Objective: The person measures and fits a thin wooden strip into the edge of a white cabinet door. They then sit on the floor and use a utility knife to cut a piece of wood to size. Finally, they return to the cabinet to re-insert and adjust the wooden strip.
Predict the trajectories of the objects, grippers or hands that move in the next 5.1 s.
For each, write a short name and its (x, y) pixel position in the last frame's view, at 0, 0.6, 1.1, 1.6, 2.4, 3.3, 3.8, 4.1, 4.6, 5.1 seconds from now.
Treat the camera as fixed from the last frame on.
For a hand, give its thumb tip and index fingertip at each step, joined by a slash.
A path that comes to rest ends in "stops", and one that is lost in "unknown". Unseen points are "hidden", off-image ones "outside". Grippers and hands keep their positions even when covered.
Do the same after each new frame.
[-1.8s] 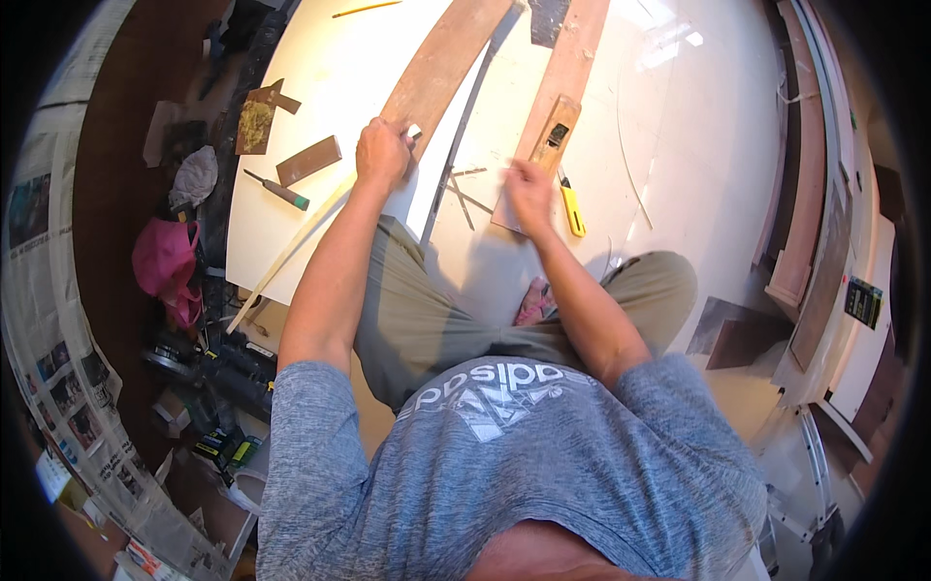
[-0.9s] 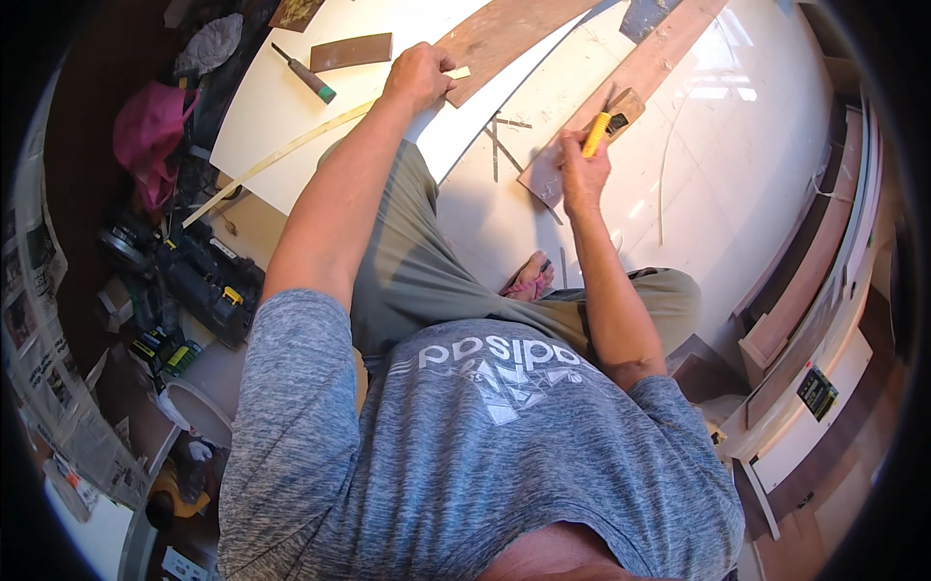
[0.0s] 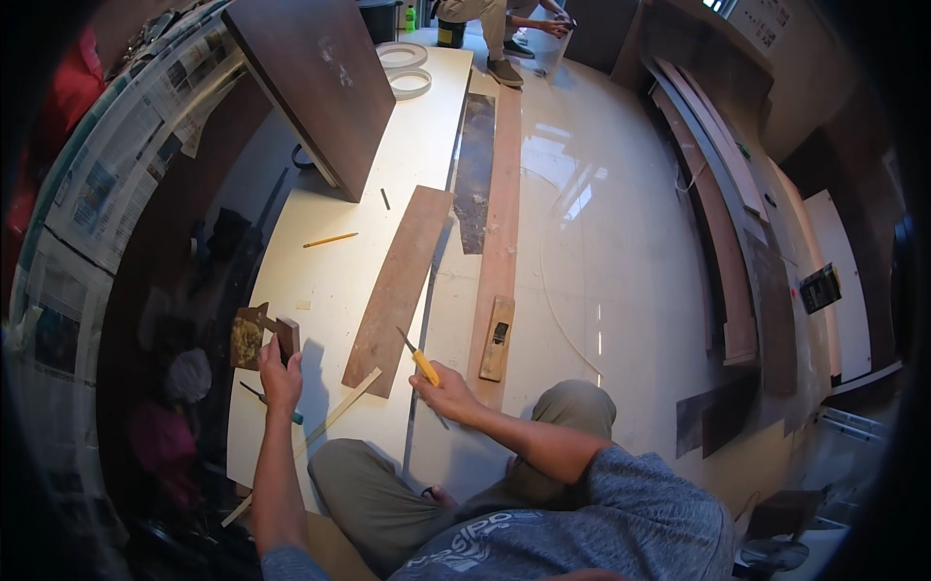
yellow utility knife: (422, 362) (427, 359) (409, 373) stops
small brown rectangular wood block: (288, 340) (351, 361) (371, 378) stops
left hand: (295, 355)/(275, 335) (352, 355)/(326, 344) (364, 369)/(332, 360) (384, 396)/(354, 353) (354, 384)/(346, 380) stops
right hand: (413, 382)/(421, 385) (411, 381)/(416, 371) (396, 397)/(401, 393) (398, 396)/(403, 396) (393, 390)/(401, 395) stops

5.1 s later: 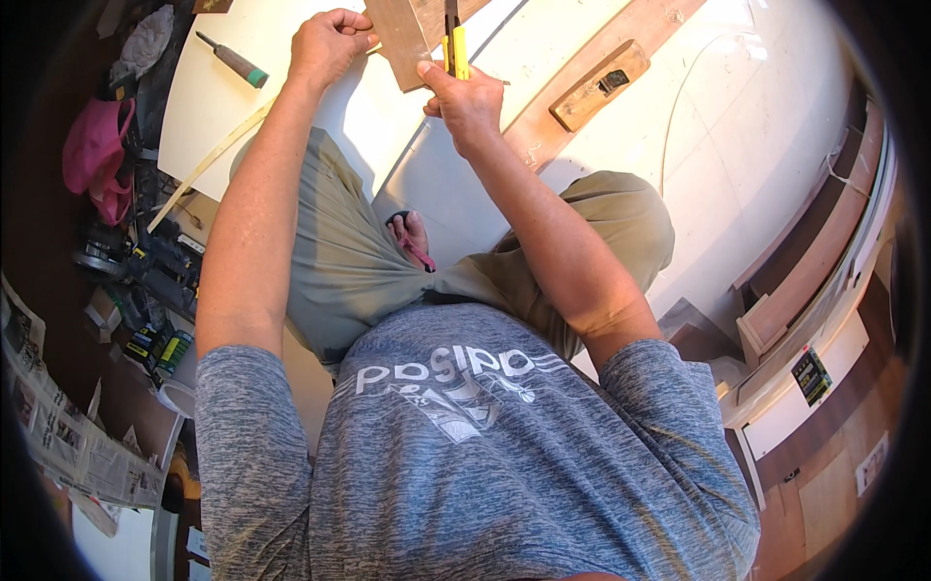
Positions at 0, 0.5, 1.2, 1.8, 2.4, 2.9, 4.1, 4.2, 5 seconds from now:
yellow utility knife: (455, 49) (456, 48) (454, 50) (463, 58) (437, 52) (435, 45) (431, 49) (442, 71) (432, 40)
left hand: (373, 39)/(364, 28) (379, 37)/(364, 37) (408, 76)/outside (416, 76)/outside (409, 83)/outside (400, 64)/outside (414, 79)/outside stops
right hand: (426, 66)/(432, 75) (427, 64)/(433, 74) (427, 67)/(431, 77) (470, 83)/(485, 55) (445, 86)/(455, 50) (447, 86)/(451, 52) (454, 102)/(453, 56) (461, 116)/(460, 69) (448, 86)/(453, 43)

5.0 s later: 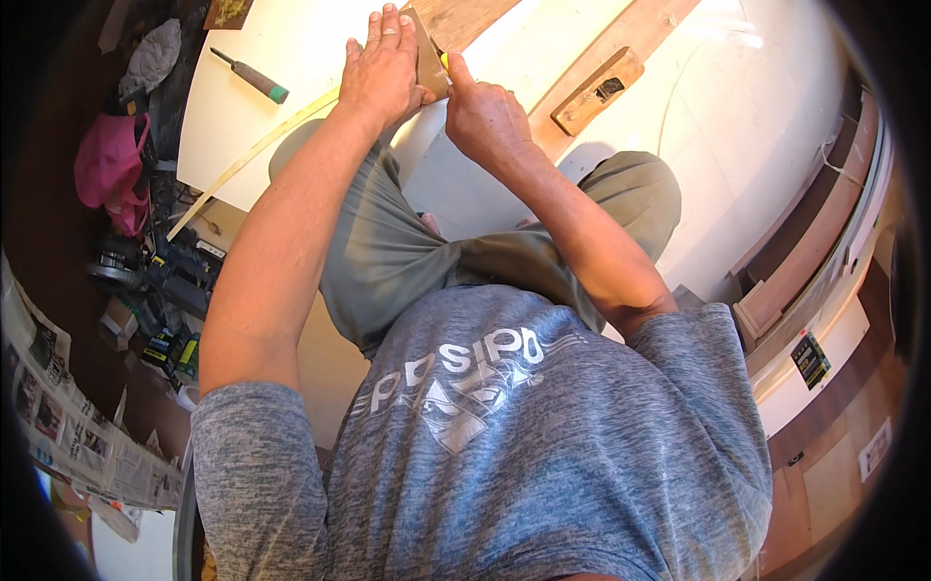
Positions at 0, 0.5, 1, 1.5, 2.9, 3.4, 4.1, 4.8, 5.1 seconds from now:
thin pale wooden edging strip: (287, 125) (287, 125) (287, 125) (260, 151) hidden hidden hidden outside outside
yellow utility knife: (445, 61) (460, 61) (474, 67) (574, 28) (457, 25) stops
small brown rectangular wood block: (428, 57) (429, 57) (423, 55) outside hidden hidden hidden hidden hidden
left hand: (429, 92)/(403, 16) (428, 88)/(408, 14) (426, 89)/(405, 13) (385, 75)/(362, 54) outside/(130, 569) unknown
right hand: (459, 101)/(462, 60) (467, 92)/(476, 61) (449, 88)/(473, 89) (531, 32)/(545, 28) outside unknown

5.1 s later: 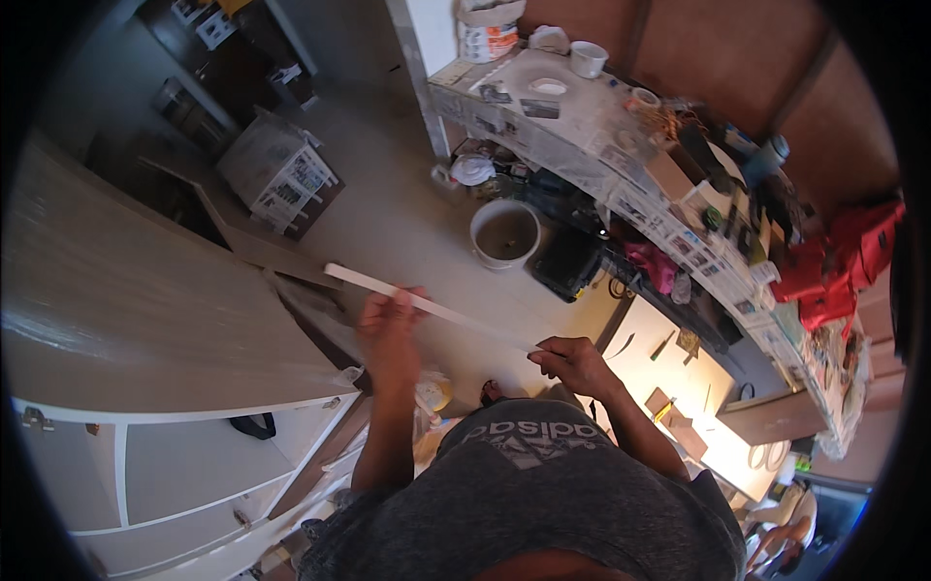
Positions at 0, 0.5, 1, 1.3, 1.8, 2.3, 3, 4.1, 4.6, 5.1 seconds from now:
thin pale wooden edging strip: (458, 318) (359, 278) (323, 240) (308, 202) (285, 186) (265, 147) (220, 95) (162, 90) (131, 107) (113, 136)
left hand: (402, 291)/(402, 287) (247, 270)/(244, 271) (225, 266)/(223, 269) (219, 202)/(218, 205) (208, 188)/(208, 192) (192, 205)/(192, 208) (155, 193)/(154, 193) (109, 123)/(107, 125) (85, 123)/(83, 125) (75, 139)/(75, 139)
right hand: (538, 358)/(536, 359) (529, 272)/(536, 278) (465, 188)/(473, 190) (449, 181)/(460, 181) (405, 151)/(410, 152) (335, 98)/(337, 98) (283, 36)/(283, 37) (238, 27)/(236, 30) (187, 50)/(187, 52) (157, 91)/(157, 94)

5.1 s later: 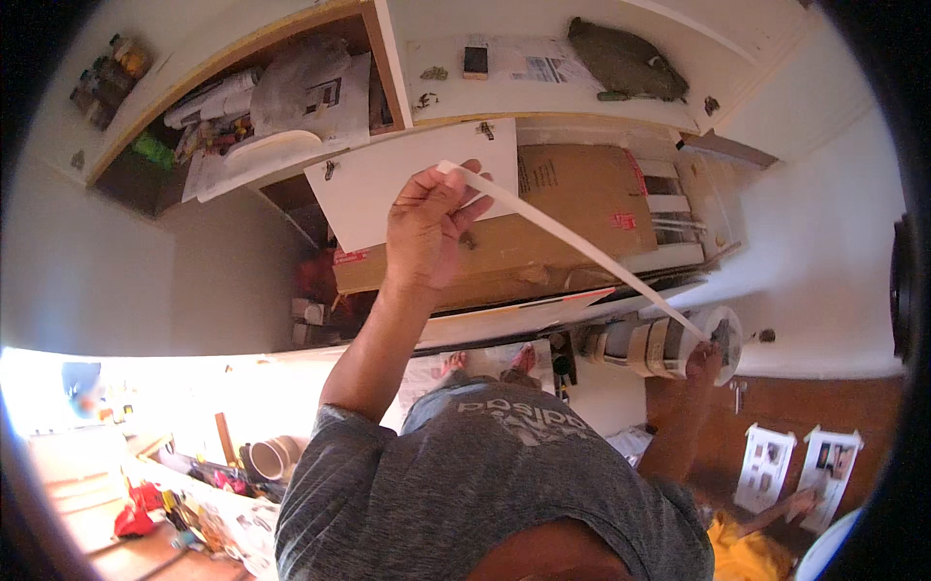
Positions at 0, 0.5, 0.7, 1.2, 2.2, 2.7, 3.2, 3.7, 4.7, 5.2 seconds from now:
thin pale wooden edging strip: (589, 250) (543, 280) (542, 268) (563, 178) (581, 173) (593, 200) (595, 206) (596, 205) (547, 124) (544, 125)
left hand: (449, 178)/(453, 173) (380, 258)/(383, 250) (358, 267)/(361, 261) (317, 231)/(322, 226) (253, 223)/(254, 203) (235, 258)/(243, 240) (238, 256)/(245, 240) (265, 244)/(272, 229) (350, 150)/(360, 148) (354, 146)/(361, 144)
right hand: (716, 343)/(709, 341) (700, 257)/(694, 253) (692, 248)/(688, 246) (691, 167)/(688, 170) (743, 190)/(739, 178) (756, 216)/(754, 198) (753, 218)/(750, 201) (743, 215)/(739, 205) (680, 132)/(678, 137) (672, 131)/(671, 137)

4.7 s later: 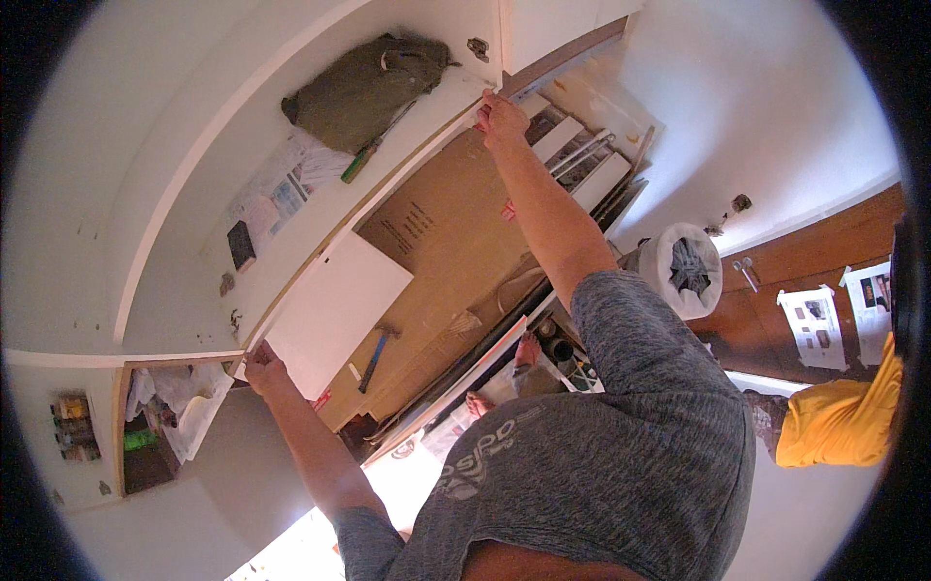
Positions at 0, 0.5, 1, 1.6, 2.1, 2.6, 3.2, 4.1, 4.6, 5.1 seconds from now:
left hand: (245, 353)/(251, 343) (245, 348)/(249, 339) (253, 343)/(255, 338) (259, 327)/(259, 329) (253, 330)/(254, 329) (254, 333)/(255, 336) (247, 347)/(248, 340) (262, 315)/(271, 309) (295, 289)/(301, 282) (311, 262)/(317, 256)
right hand: (484, 93)/(487, 99) (480, 95)/(486, 100) (501, 97)/(505, 86) (507, 83)/(510, 83) (519, 71)/(511, 76) (506, 84)/(508, 81) (506, 80)/(504, 84) (489, 91)/(493, 93) (443, 129)/(448, 132) (393, 172)/(397, 174)

